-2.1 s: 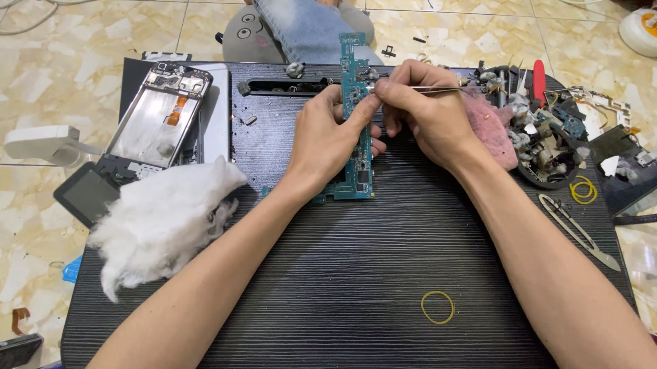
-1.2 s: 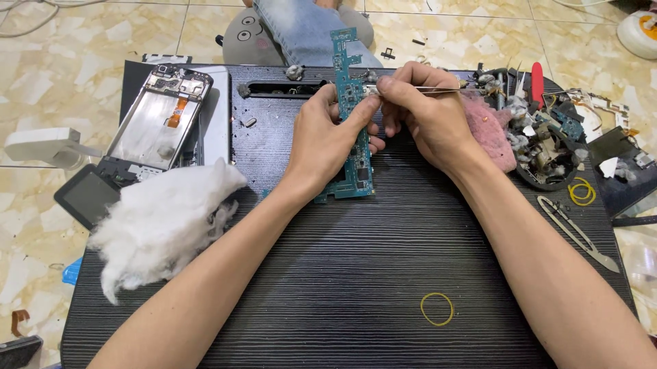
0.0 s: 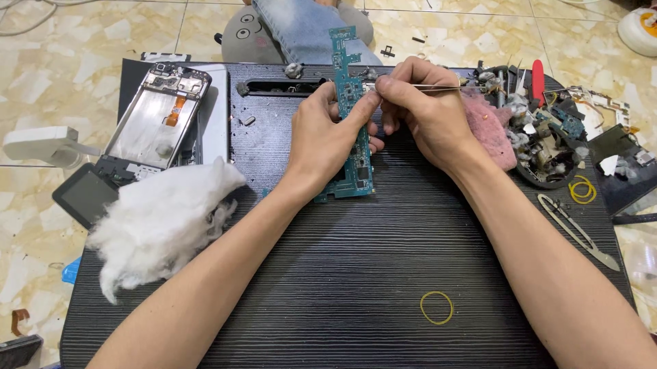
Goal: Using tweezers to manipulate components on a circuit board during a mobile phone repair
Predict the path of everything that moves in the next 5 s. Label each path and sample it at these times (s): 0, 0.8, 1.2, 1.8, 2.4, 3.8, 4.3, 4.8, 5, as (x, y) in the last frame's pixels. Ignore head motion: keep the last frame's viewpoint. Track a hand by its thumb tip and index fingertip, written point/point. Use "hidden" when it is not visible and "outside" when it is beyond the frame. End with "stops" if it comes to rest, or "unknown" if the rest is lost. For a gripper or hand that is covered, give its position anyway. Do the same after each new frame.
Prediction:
right hand: (379, 82)/(391, 98) (374, 83)/(388, 104) (374, 84)/(387, 105) (372, 85)/(386, 103) (373, 85)/(387, 104) (378, 86)/(394, 83) (377, 89)/(394, 84) (377, 88)/(389, 79) (367, 85)/(375, 92)

